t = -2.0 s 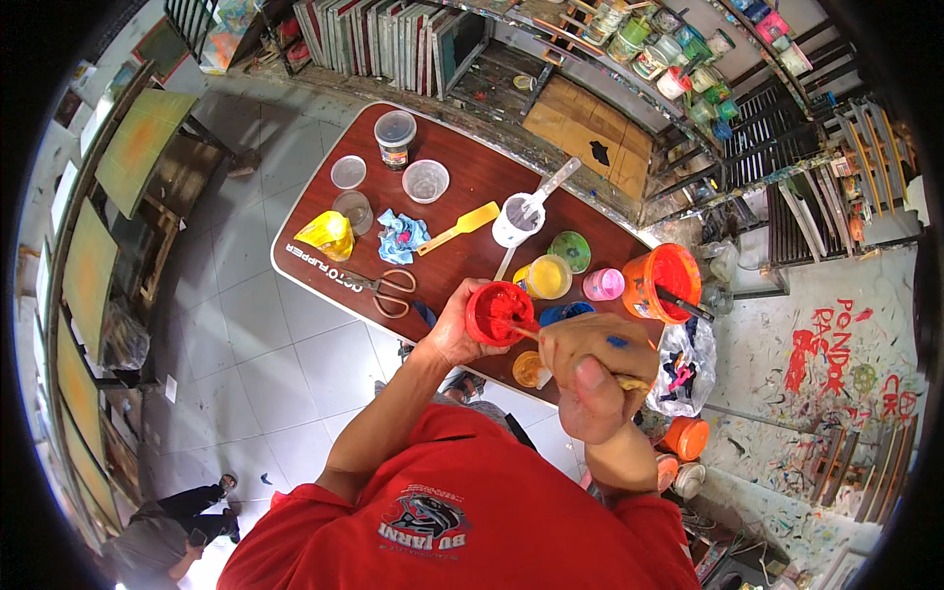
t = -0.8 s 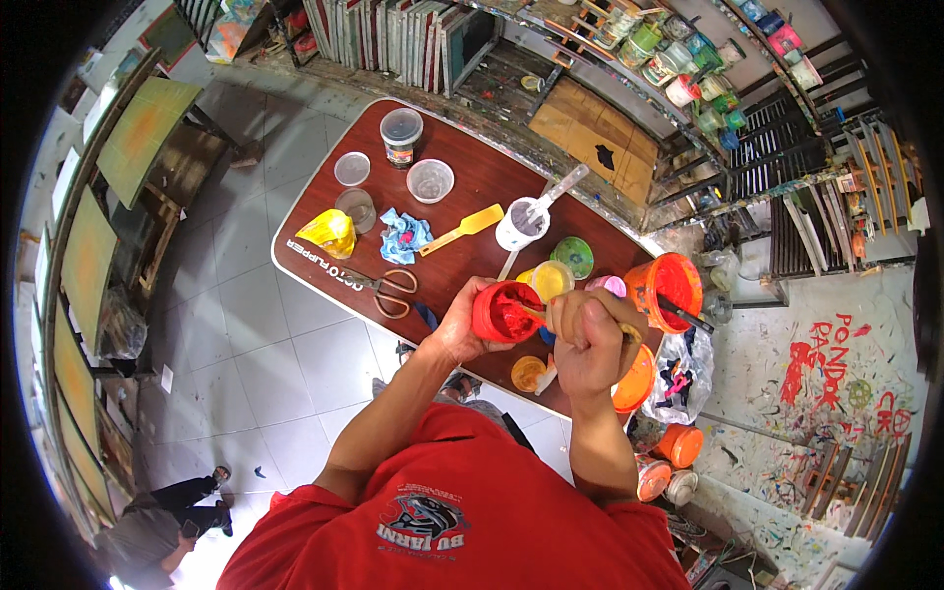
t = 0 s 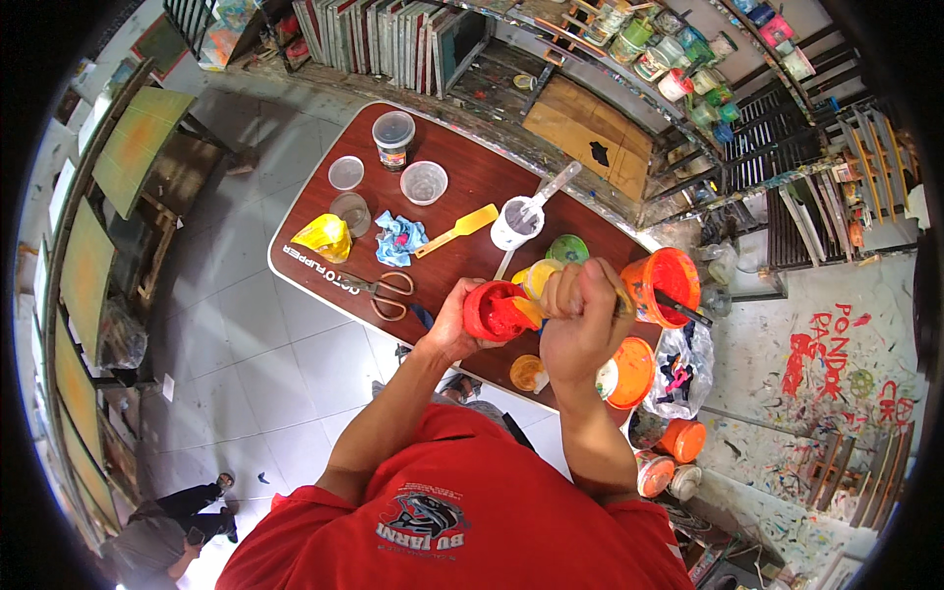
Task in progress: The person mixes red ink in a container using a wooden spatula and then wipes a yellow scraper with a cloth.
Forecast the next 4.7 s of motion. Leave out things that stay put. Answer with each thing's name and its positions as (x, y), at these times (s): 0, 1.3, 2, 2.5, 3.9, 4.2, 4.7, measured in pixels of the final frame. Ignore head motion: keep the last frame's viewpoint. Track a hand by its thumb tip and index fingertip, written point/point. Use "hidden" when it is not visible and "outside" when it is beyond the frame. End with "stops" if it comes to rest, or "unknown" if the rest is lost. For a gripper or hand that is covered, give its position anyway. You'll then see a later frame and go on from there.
ink-stained yellow mixing spatula: (540, 311) (521, 342) (519, 330) (520, 340) (521, 312) (527, 333) (524, 337)
right hand: (592, 263)/(575, 303) (516, 342)/(521, 353) (516, 330)/(508, 330) (515, 348)/(518, 356) (515, 309)/(516, 297) (528, 337)/(522, 349) (519, 332)/(510, 334)

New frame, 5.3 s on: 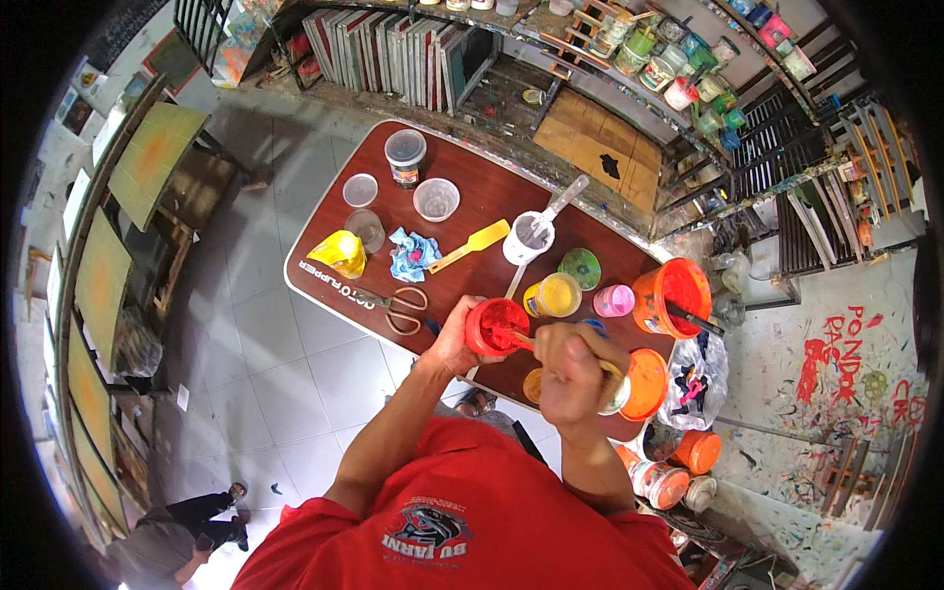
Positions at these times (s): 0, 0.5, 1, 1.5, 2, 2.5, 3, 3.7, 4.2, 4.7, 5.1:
red ink container: (497, 327) (498, 332) (497, 330) (497, 333) (498, 334) (495, 335) (489, 328) (492, 331) (498, 347) (489, 337) (493, 345)
ink-stained yellow mixing spatula: (546, 347) (540, 349) (532, 334) (528, 334) (528, 345) (527, 335) (516, 374) (519, 379) (547, 343) (517, 379) (539, 361)
right hand: (550, 340)/(543, 349) (533, 342)/(527, 350) (517, 338)/(523, 324) (517, 330)/(516, 324) (511, 344)/(509, 340) (520, 331)/(517, 338) (518, 372)/(525, 391) (523, 374)/(529, 394) (552, 339)/(562, 360) (518, 379)/(517, 383) (559, 368)/(557, 386)

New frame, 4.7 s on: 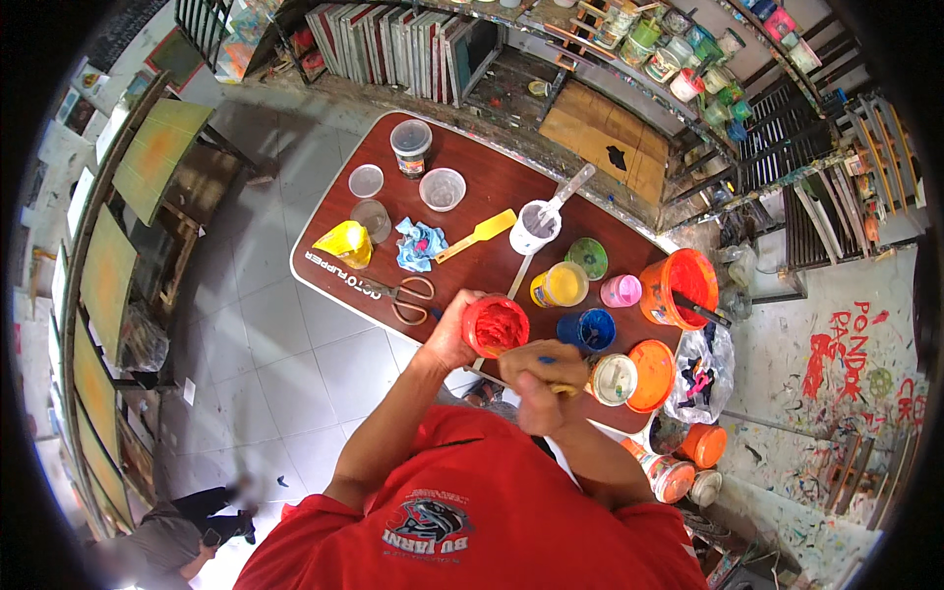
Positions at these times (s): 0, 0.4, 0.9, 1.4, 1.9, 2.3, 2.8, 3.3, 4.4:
red ink container: (496, 326) (500, 334) (508, 334) (513, 349) (499, 338) (513, 351) (502, 336) (510, 347) (505, 345)
ink-stained yellow mixing spatula: (524, 366) (546, 347) (537, 386) (554, 356) (543, 366) (556, 345) (544, 373) (528, 392) (561, 350)
left hand: (478, 292)/(508, 301) (488, 301)/(515, 310) (493, 299)/(519, 308) (500, 316)/(526, 329) (487, 302)/(514, 313) (499, 316)/(523, 325) (482, 289)/(518, 309) (497, 304)/(524, 320) (495, 304)/(520, 314)
right hand: (525, 366)/(523, 370) (566, 354)/(564, 373) (539, 386)/(545, 397) (544, 361)/(549, 370) (557, 384)/(557, 386) (585, 335)/(574, 359) (563, 394)/(563, 402) (537, 416)/(540, 425) (570, 378)/(570, 387)

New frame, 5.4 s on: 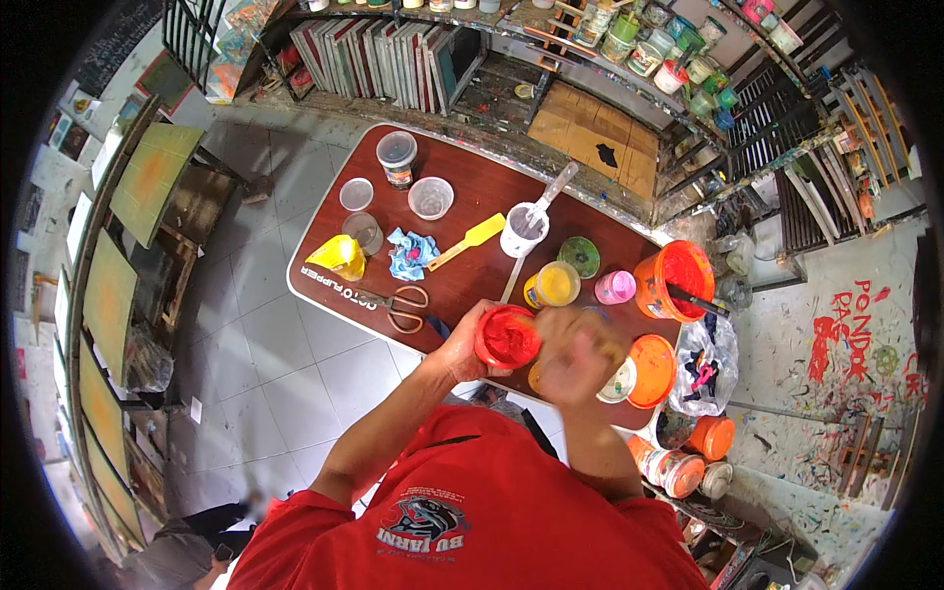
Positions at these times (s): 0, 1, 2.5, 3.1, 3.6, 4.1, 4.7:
ink-stained yellow mixing spatula: (550, 332) (516, 372) (529, 367) (547, 346) (509, 390) (546, 355) (548, 376)
right hand: (564, 334)/(566, 355) (528, 384)/(532, 393) (550, 393)/(542, 391) (557, 352)/(554, 371) (555, 378)/(542, 400) (569, 363)/(558, 390) (618, 390)/(594, 420)

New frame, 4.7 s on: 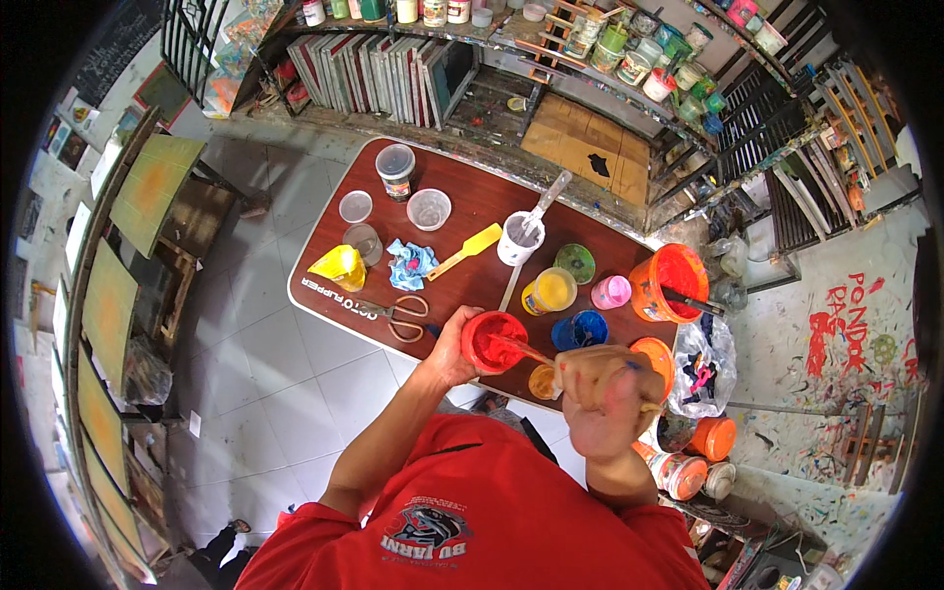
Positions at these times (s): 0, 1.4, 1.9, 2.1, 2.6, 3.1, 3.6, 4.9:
red ink container: (494, 342) (487, 334) (475, 322) (479, 322) (489, 322) (493, 310) (495, 313) (506, 329)
ink-stained yellow mixing spatula: (552, 363) (498, 342) (498, 359) (473, 356) (510, 285) (528, 299) (547, 305) (542, 340)
left hand: (475, 307)/(507, 316) (482, 295)/(503, 311) (496, 307)/(515, 315) (498, 305)/(523, 327) (468, 286)/(500, 298) (463, 284)/(485, 276) (464, 291)/(491, 281) (482, 301)/(511, 302)
right hand: (619, 371)/(597, 406) (499, 320)/(513, 366) (477, 378)/(495, 376) (460, 401)/(492, 388) (502, 262)/(517, 298) (551, 281)/(531, 305) (625, 276)/(588, 311) (552, 334)/(551, 359)

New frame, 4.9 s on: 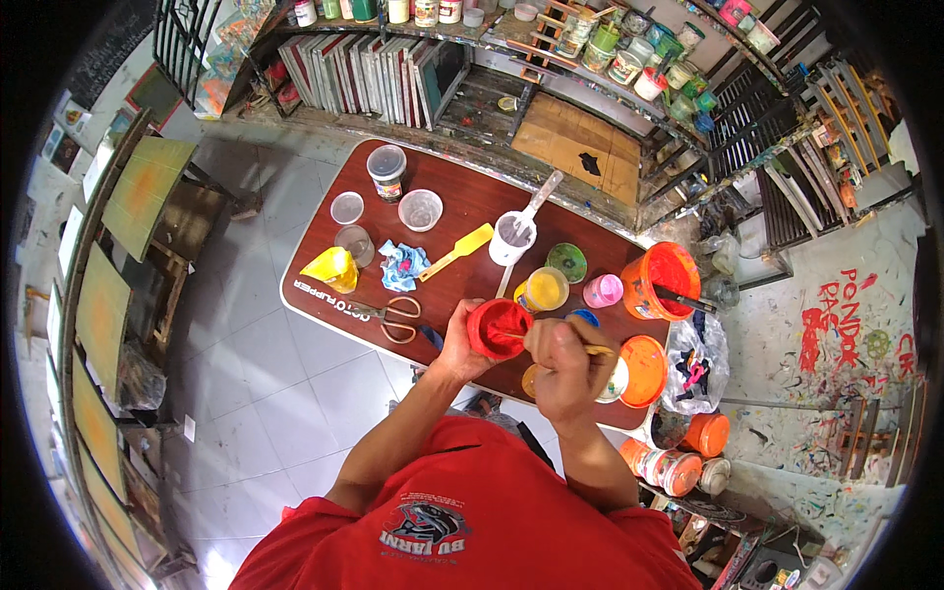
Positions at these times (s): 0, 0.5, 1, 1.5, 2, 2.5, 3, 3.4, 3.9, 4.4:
ink-stained yellow mixing spatula: (535, 341) (539, 348) (543, 349) (550, 357) (563, 362) (563, 356) (555, 325) (553, 326) (546, 341) (548, 334)
left hand: (474, 301)/(504, 302) (475, 305)/(504, 304) (482, 307)/(513, 313) (483, 306)/(511, 312) (485, 307)/(513, 313) (492, 308)/(519, 318) (488, 302)/(518, 309) (491, 307)/(519, 313) (484, 299)/(516, 306) (482, 306)/(510, 317)
right hand: (545, 334)/(544, 360) (562, 337)/(561, 366) (567, 341)/(568, 378) (577, 362)/(568, 394) (592, 365)/(583, 394) (594, 343)/(585, 383) (572, 308)/(564, 338) (555, 314)/(546, 330) (539, 336)/(529, 343) (620, 318)/(583, 355)

